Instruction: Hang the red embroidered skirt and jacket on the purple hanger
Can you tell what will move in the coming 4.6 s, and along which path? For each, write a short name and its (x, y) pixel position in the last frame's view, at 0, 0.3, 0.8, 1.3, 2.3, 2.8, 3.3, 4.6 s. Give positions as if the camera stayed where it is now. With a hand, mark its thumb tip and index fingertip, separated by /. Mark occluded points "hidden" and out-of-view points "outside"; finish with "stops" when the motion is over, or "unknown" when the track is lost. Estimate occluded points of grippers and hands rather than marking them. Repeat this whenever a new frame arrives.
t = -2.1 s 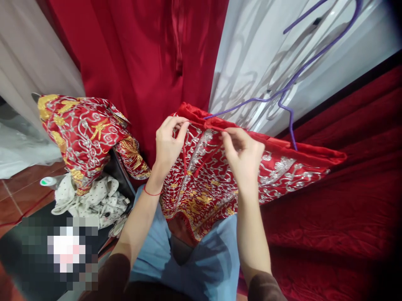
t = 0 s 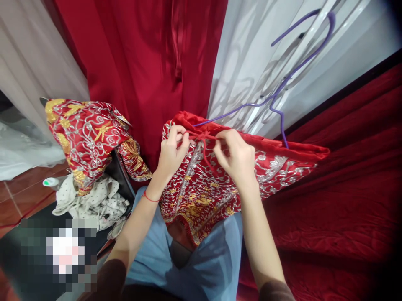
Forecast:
red embroidered skirt: (217, 179) (215, 178) (214, 178) (216, 175) (221, 185) (210, 194) (210, 215) (212, 185)
left hand: (190, 135)/(188, 137) (180, 128)/(178, 128) (177, 127)/(171, 127) (174, 120)/(170, 123) (188, 110)/(186, 105) (183, 115)/(184, 111) (177, 126)/(173, 111) (167, 198)/(167, 197)
right hand: (218, 142)/(213, 139) (225, 144)/(223, 143) (227, 146)/(227, 145) (235, 143)/(233, 142) (303, 162)/(307, 162) (301, 161)/(297, 158) (312, 171)/(340, 153) (235, 216)/(236, 212)

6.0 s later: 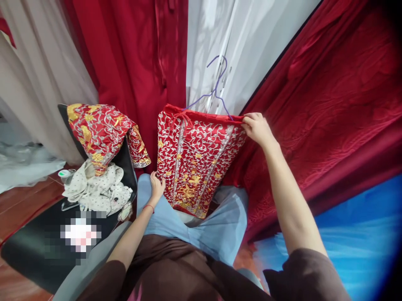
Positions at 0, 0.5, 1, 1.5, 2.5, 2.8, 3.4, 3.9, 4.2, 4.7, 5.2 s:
red embroidered skirt: (197, 159) (197, 160) (190, 159) (191, 154) (191, 154) (191, 154) (205, 155) (199, 153) (196, 152) (200, 162) (200, 162)
red and gold embroidered jacket: (104, 132) (104, 132) (106, 135) (120, 126) (184, 168) (178, 180) (144, 154) (146, 153) (150, 144) (145, 148) (144, 155)
left hand: (163, 178)/(157, 172) (159, 170)/(157, 169) (113, 135)/(121, 139) (154, 149)/(150, 139) (165, 160)/(157, 135) (170, 156)/(170, 151) (146, 104)/(139, 107) (150, 104)/(142, 105) (184, 105)/(178, 105) (199, 112)/(189, 117) (206, 121)/(196, 123)
right hand: (242, 124)/(239, 124) (240, 122)/(241, 122) (186, 130)/(186, 126) (118, 149)/(126, 120) (182, 128)/(192, 135) (178, 142)/(185, 145) (171, 113)/(176, 114) (185, 128)/(188, 127) (205, 110)/(201, 106) (217, 111)/(216, 118) unknown

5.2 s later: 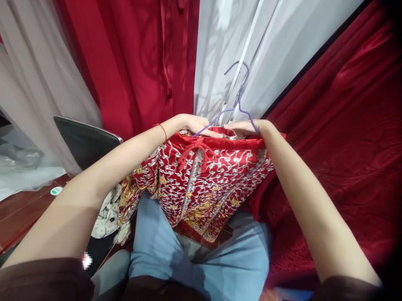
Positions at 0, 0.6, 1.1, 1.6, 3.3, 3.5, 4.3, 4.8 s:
red and gold embroidered jacket: (141, 177) (137, 179) (143, 169) (144, 164) (148, 162) (153, 154) (153, 168) (160, 141)
left hand: (217, 141)/(204, 142) (193, 138)/(193, 139) unknown

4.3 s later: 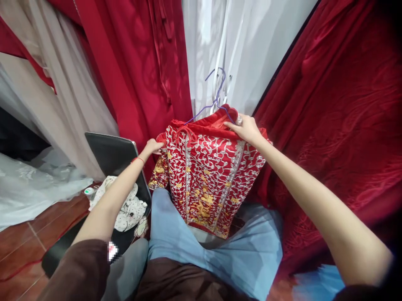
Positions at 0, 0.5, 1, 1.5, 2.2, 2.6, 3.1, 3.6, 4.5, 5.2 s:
red and gold embroidered jacket: (161, 163) (164, 140) (197, 112) (177, 132) (173, 135) (172, 140) (172, 144) (170, 149) (178, 144) (178, 147)
left hand: (163, 145)/(163, 146) (147, 114)/(147, 115) (153, 108)/(150, 110) (168, 145)/(167, 146) (146, 144)/(145, 143) (153, 147)/(155, 147) (159, 172)/(158, 168) (184, 164)/(177, 160) (209, 139)/(204, 137) (240, 126)/(234, 130)
right hand: (223, 122)/(230, 124) (228, 116)/(234, 126) (273, 99)/(272, 104) (247, 132)/(256, 134) (250, 132)/(259, 135) (248, 132)/(257, 136) (246, 134)/(255, 136) (245, 134)/(253, 138) (247, 129)/(258, 139) (266, 155)/(265, 158)

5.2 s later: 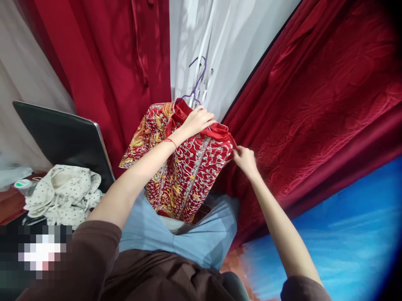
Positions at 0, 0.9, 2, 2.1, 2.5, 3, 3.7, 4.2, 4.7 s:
red and gold embroidered jacket: (154, 134) (157, 132) (159, 129) (159, 129) (159, 128) (161, 131) (195, 162) (167, 147) (184, 139)
left hand: (217, 120)/(211, 123) (221, 134)/(216, 116) (211, 127)/(211, 123) (212, 130)/(210, 124) (209, 129)/(210, 126) (208, 124)/(213, 121) (174, 112)/(170, 105) (178, 93)/(172, 102) (173, 143)/(167, 143)
right hand: (234, 149)/(233, 152) (245, 163)/(241, 167) (230, 185)/(233, 183) (231, 188)/(233, 187) (228, 198)/(227, 197) (235, 199)/(232, 205) (208, 134)/(219, 132) (218, 113)/(218, 122) unknown

